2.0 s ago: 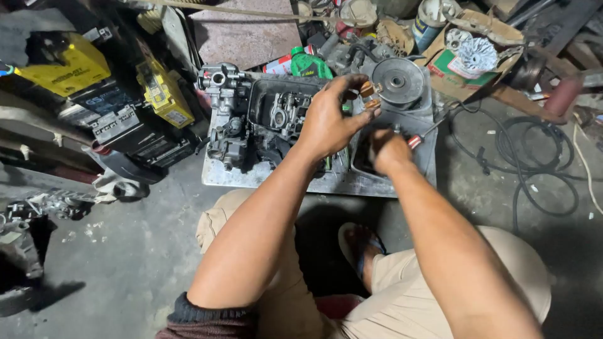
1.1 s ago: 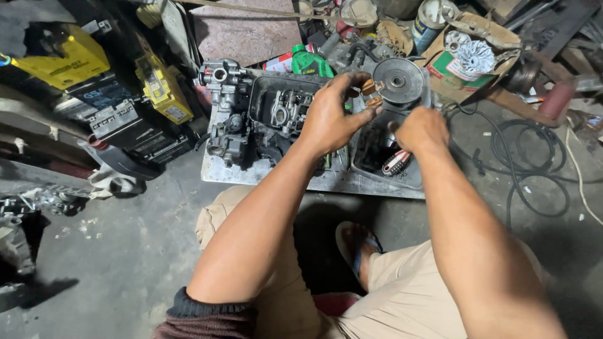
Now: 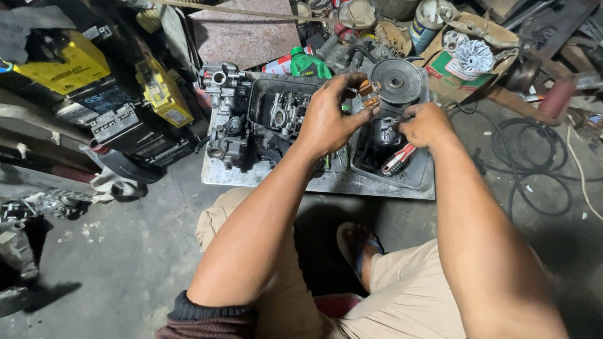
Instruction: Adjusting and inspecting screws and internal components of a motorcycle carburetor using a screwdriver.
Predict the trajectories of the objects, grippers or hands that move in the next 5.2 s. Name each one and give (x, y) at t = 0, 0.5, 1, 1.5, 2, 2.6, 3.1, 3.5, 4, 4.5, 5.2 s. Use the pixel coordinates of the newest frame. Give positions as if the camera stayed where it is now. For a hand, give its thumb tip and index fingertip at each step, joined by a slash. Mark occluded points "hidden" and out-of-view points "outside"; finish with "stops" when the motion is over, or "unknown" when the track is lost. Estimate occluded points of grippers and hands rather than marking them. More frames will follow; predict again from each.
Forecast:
orange carburetor float: (368, 95) (369, 94) (369, 96) (371, 97) (370, 96) (372, 97) (373, 97) (378, 99) stops
red-handled screwdriver: (399, 159) (399, 159) (402, 162) (381, 153) stops
left hand: (374, 110)/(364, 76) (374, 110)/(363, 78) (374, 111)/(365, 77) (372, 113)/(365, 81) (373, 110)/(363, 77) (372, 115)/(368, 80) (373, 115)/(369, 78) (375, 121)/(380, 81) (377, 124)/(385, 82) stops
right hand: (400, 126)/(400, 120) (416, 123)/(437, 122) (407, 139)/(425, 138) (404, 115)/(409, 118) (418, 137)/(425, 136) (403, 143)/(405, 146) (400, 158)/(403, 154) (413, 87)/(416, 75) (398, 92)/(403, 79) stops

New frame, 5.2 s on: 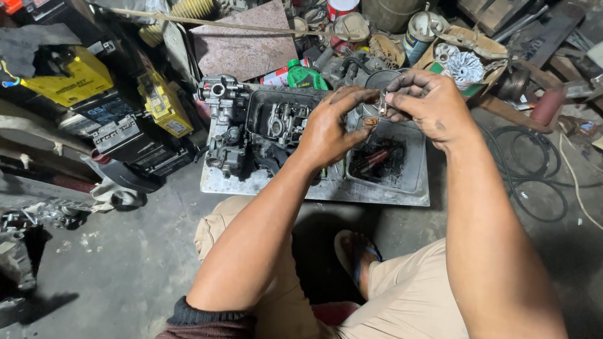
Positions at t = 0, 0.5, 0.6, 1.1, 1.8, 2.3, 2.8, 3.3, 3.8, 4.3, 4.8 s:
orange carburetor float: (373, 110) (374, 110) (374, 110) (372, 107) (368, 106) (353, 98) (352, 99) (371, 106) (382, 102) (380, 106) (376, 105)
silver carburetor body: (285, 123) (285, 123) (285, 123) (285, 123) (285, 123) (285, 123) (285, 123) (285, 123) (285, 123) (298, 119) (297, 118)
left hand: (369, 131)/(375, 92) (369, 130)/(373, 93) (371, 130)/(374, 93) (369, 127)/(370, 89) (366, 124)/(366, 87) (362, 110)/(343, 82) (361, 117)/(347, 91) (366, 131)/(350, 99) (289, 84)/(260, 91) (311, 119)/(270, 102) (299, 120)/(260, 103)
right hand: (388, 98)/(389, 90) (388, 98)/(390, 93) (387, 98)/(388, 92) (387, 94)/(387, 92) (386, 100)/(384, 90) (364, 106)/(370, 100) (358, 109)/(372, 105) (360, 111)/(382, 103) (372, 112)/(400, 93) (370, 117)/(397, 97) (370, 119)/(393, 98)

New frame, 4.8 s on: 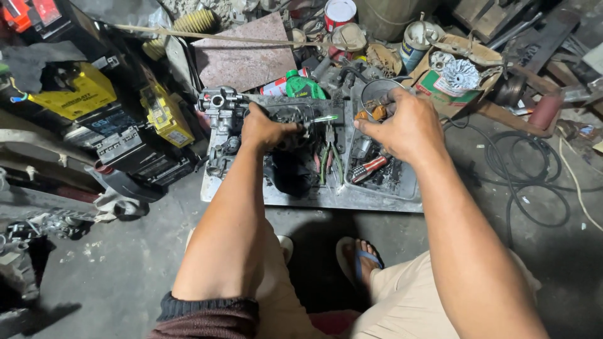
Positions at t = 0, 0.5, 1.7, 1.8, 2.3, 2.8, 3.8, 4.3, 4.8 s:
orange carburetor float: (371, 113) (369, 93) (354, 95) (353, 96) (348, 100) (347, 103) (344, 105) (343, 102) (348, 103)
silver carburetor body: (292, 127) (320, 94) (335, 98) (336, 97) (343, 102) (341, 105) (340, 109) stops
left hand: (296, 127)/(258, 112) (327, 100)/(301, 101) (328, 99)/(315, 93) (328, 97)/(317, 91) (329, 95)/(322, 94) (331, 95)/(324, 98) (331, 95)/(324, 101) (323, 94)/(324, 105) (323, 95)/(324, 105)
right hand: (365, 127)/(388, 106) (355, 103)/(379, 89) (341, 107)/(363, 77) (340, 106)/(363, 79) (336, 116)/(354, 76) (337, 119)/(352, 81) (334, 116)/(346, 90) (332, 111)/(350, 87) (335, 110)/(354, 84)

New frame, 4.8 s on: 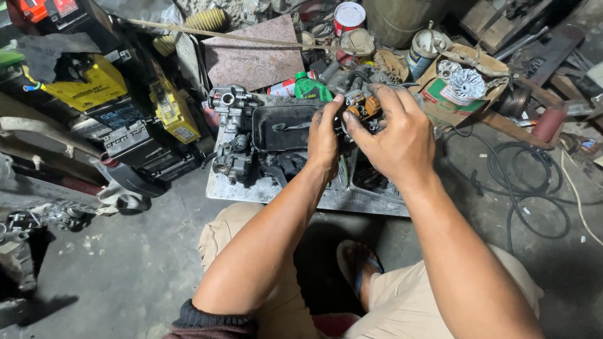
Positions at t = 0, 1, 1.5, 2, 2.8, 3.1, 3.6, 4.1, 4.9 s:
orange carburetor float: (364, 108) hidden hidden (398, 108) (387, 114) (383, 118) (382, 114) (374, 100) (367, 107)
silver carburetor body: (355, 115) (364, 129) (370, 137) (350, 115) (311, 128) (308, 126) (292, 130) stops
left hand: (337, 99)/(335, 110) (355, 102)/(329, 117) (365, 106)/(337, 122) (348, 91)/(316, 113) (319, 111)/(270, 120) (316, 110)/(276, 116) (382, 110)/(373, 104) (360, 95)/(355, 83) (353, 90)/(355, 80)
right hand: (351, 115)/(371, 90) (398, 114)/(384, 93) (381, 121)/(373, 107) (392, 103)/(390, 91) (376, 104)/(376, 94) (372, 109)/(371, 99) (384, 90)/(385, 81) (394, 87)/(396, 81) (380, 99)/(381, 93)

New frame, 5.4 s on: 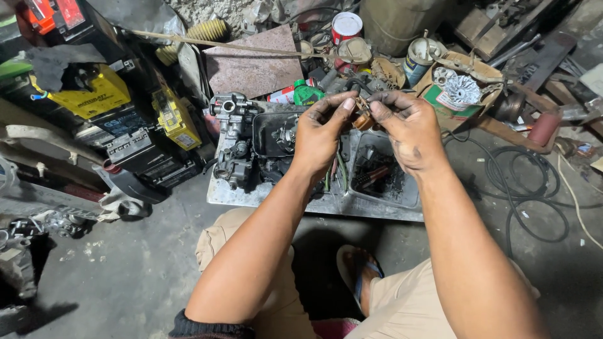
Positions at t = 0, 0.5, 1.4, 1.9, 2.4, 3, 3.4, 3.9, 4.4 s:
orange carburetor float: (363, 116) (362, 117) (364, 114) (358, 106) (356, 106) (354, 106) (355, 104) (355, 103) (362, 102)
silver carburetor body: (286, 136) (286, 136) (286, 136) (286, 136) (301, 127) (303, 126) (300, 122) (332, 105) (347, 111)
left hand: (350, 98)/(352, 90) (353, 99)/(354, 91) (351, 100)/(349, 92) (345, 98)/(337, 95) (312, 143)/(282, 105) (305, 137)/(287, 118) (304, 127)/(285, 119) (341, 117)/(320, 105) (348, 124)/(327, 104)
right hand: (371, 105)/(370, 101) (367, 107)/(367, 103) (374, 98)/(371, 95) (355, 118)/(370, 83) (362, 118)/(374, 90) (359, 118)/(369, 96) (360, 117)/(371, 97) (359, 113)/(373, 93) (369, 108)/(380, 91)

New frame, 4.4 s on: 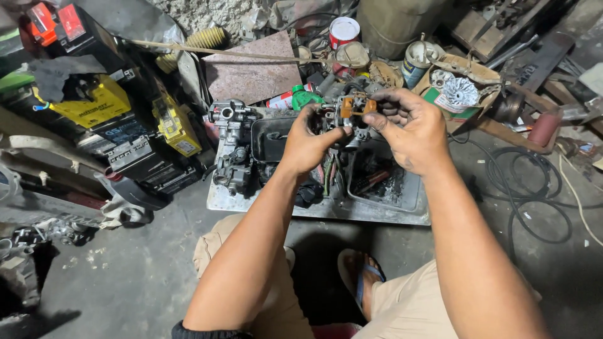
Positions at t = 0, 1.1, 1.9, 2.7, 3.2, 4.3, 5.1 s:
orange carburetor float: (358, 107) (355, 110) (356, 112) (356, 113) (358, 118) (367, 129) (367, 128)
silver carburetor body: (341, 119) (341, 118) (342, 117) (343, 116) (341, 117) (357, 122) (355, 123)
left hand: (344, 130)/(324, 110) (341, 129)/(325, 109) (347, 129)/(329, 108) (350, 129)/(333, 106) (353, 136)/(333, 108) (359, 140)/(343, 113) (359, 140)/(341, 114)

